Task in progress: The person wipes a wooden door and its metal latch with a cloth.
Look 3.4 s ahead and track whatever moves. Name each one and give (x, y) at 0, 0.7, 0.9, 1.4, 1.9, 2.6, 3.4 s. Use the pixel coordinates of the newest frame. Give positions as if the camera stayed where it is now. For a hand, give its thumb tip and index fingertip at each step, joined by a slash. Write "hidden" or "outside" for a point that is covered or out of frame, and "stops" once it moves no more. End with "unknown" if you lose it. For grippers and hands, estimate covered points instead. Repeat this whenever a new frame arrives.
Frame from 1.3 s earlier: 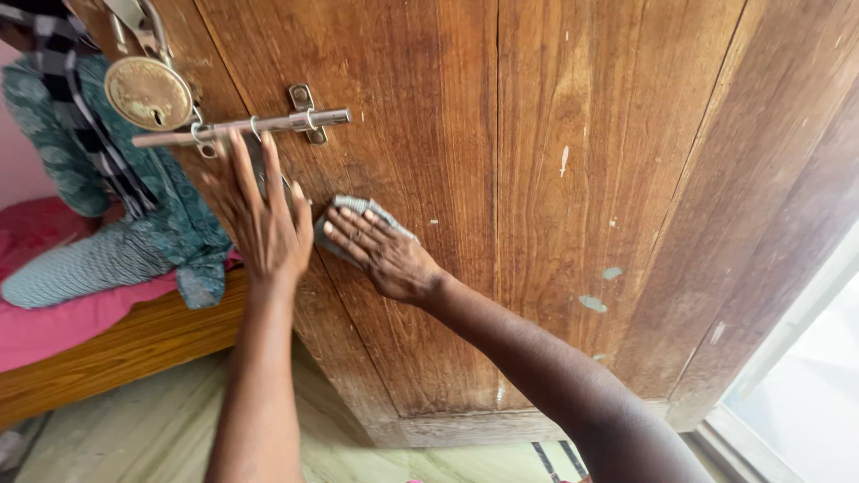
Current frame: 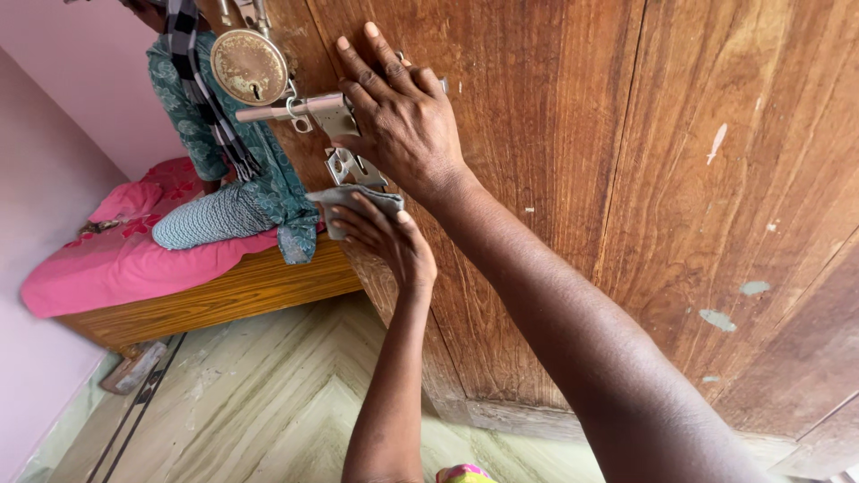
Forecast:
small grey-blue cloth: (354, 207) (288, 137) (297, 153) (406, 304) (438, 343) (439, 314) (464, 309)
left hand: (401, 214)/(348, 198) (330, 168)/(304, 129) (339, 179)/(309, 143) (432, 312)/(406, 297) (466, 347)/(437, 333) (464, 333)/(433, 320) (430, 343)/(411, 316)
right hand: (342, 139)/(355, 83) (338, 138)/(343, 67) (333, 140)/(339, 70) (339, 151)/(338, 86) (329, 149)/(330, 88) (404, 364)/(393, 331) (448, 344)/(425, 314)

